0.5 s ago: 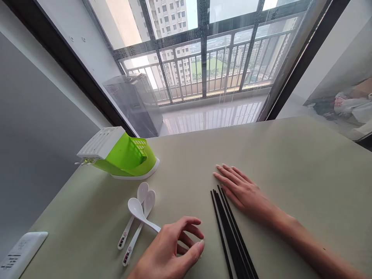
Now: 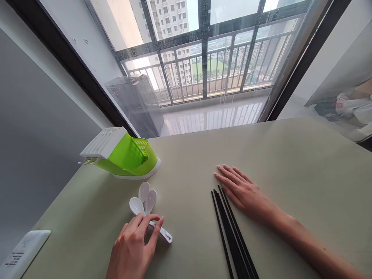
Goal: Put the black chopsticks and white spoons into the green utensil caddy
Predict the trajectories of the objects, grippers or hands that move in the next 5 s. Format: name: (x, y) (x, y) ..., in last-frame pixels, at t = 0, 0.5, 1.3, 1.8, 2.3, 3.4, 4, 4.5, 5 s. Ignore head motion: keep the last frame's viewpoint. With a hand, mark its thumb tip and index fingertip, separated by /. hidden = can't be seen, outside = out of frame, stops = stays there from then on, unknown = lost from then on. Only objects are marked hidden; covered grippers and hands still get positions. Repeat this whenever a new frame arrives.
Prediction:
white soup spoon: (148, 218) (143, 220) (152, 212) (168, 207) (172, 220) (271, 223) (268, 220) (262, 221) (257, 224)
white soup spoon: (149, 206) (147, 213) (156, 210) (185, 223) (190, 229) (268, 236) (270, 234) (266, 233) (266, 233)
white soup spoon: (143, 196) (142, 206) (153, 203) (176, 207) (179, 223) (261, 225) (261, 224) (260, 231) (260, 231)
left hand: (161, 222)/(160, 223) (142, 224)/(136, 218) (150, 222)/(149, 215) (173, 219)/(170, 221) (173, 237)/(165, 251) unknown
right hand: (225, 187)/(212, 175) (225, 188)/(213, 174) (225, 188)/(213, 175) (225, 187)/(214, 175) (224, 187)/(214, 175) (236, 181)/(231, 182) (236, 183)/(236, 185) (236, 186)/(235, 187) (234, 189)/(234, 191)

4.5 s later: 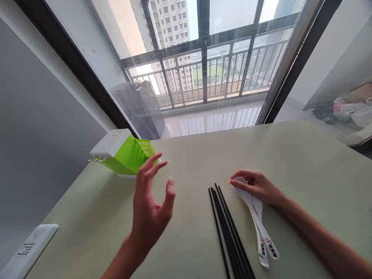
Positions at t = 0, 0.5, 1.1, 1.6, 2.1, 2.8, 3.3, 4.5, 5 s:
green utensil caddy: (125, 155) (128, 156) (190, 146) (216, 144) (215, 147) stops
pair of black chopsticks: (235, 231) (235, 231) (235, 231) (235, 231) (235, 231) (235, 231) (235, 231) (235, 231) (229, 225)
left hand: (172, 181)/(170, 164) (115, 153)/(113, 143) (191, 148)/(192, 135) (228, 149)/(230, 134) (163, 167)/(170, 164) (159, 172)/(165, 178) (164, 175)/(170, 182) (171, 179)/(176, 185) (173, 179)/(177, 186)
right hand: (231, 182)/(231, 185) (229, 185)/(230, 188) (229, 188)/(229, 190) (229, 191)/(229, 191) (228, 190)/(231, 191) (225, 192)/(226, 193) (225, 189)/(225, 193) (252, 236)/(246, 240) (238, 221)/(236, 228)

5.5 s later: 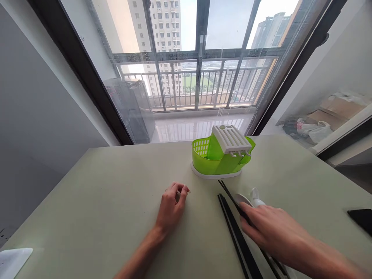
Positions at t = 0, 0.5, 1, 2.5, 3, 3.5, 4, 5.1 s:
pair of black chopsticks: (251, 226) (217, 190) (211, 182) (214, 194) (212, 196) (219, 193) (224, 120) (210, 134)
left hand: (188, 187)/(189, 195) (196, 204)/(203, 195) (204, 207)/(208, 205) (206, 209)/(210, 210) (205, 210)/(211, 208) (207, 211)/(210, 209) (205, 208)/(208, 209) (204, 206)/(206, 213)
right hand: (245, 218)/(249, 226) (210, 190)/(215, 199) (203, 185)/(201, 187) (209, 185)/(208, 195) (212, 186)/(211, 188) (224, 179)/(231, 186) (240, 84)/(233, 92) (232, 185)/(238, 189)

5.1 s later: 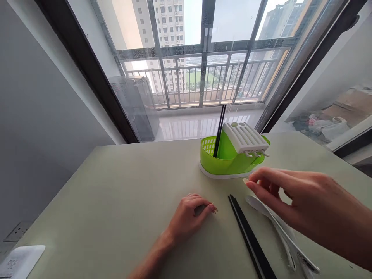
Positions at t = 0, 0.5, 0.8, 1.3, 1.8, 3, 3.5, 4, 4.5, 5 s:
pair of black chopsticks: (252, 236) (252, 236) (252, 236) (255, 241) (256, 227) (232, 202) (237, 209) (244, 111) (217, 134) (219, 133)
left hand: (215, 206)/(217, 214) (215, 204)/(217, 212) (215, 204)/(217, 212) (215, 205)/(217, 212) (216, 204)/(218, 212) (223, 218)/(225, 215) (222, 221)/(224, 216) (220, 217)/(220, 220) stops
right hand: (251, 187)/(257, 191) (256, 232)/(262, 243) (258, 235)/(260, 243) (252, 230)/(253, 236) (247, 213)/(255, 230) (232, 201)/(230, 206) (252, 206)/(254, 211) (247, 84)/(255, 99) (214, 117)/(220, 122) (239, 150)/(242, 152)

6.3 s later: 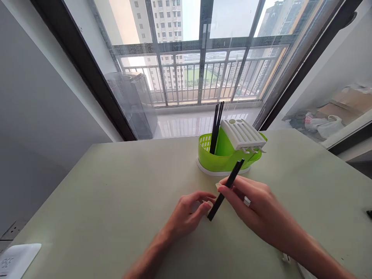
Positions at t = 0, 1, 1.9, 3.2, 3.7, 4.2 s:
pair of black chopsticks: (226, 190) (231, 180) (211, 130) (215, 127) stops
white soup spoon: (263, 219) (263, 219) (263, 219) (275, 224) (263, 155) (240, 147)
left hand: (213, 203)/(218, 201) (217, 212)/(221, 211) (215, 208)/(216, 215) stops
right hand: (221, 189)/(222, 196) (234, 167)/(243, 186) (207, 115)/(210, 125) (257, 200)/(267, 211) (269, 162)/(268, 164) (247, 153)/(245, 147)

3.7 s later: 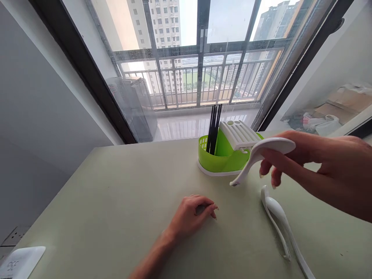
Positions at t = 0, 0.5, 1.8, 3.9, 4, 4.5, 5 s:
white soup spoon: (260, 153) (238, 147) (220, 155) (213, 152) stops
white soup spoon: (288, 232) (288, 232) (288, 232) hidden (306, 222) (247, 223) (248, 232)
left hand: (217, 206)/(217, 214) (217, 207)/(218, 214) (217, 206)/(218, 214) (217, 206)/(218, 213) (218, 206)/(218, 213) (220, 208)/(227, 219) (246, 233)/(246, 236)
right hand: (265, 160)/(265, 163) (245, 153)/(243, 147) (227, 165)/(226, 153) unknown

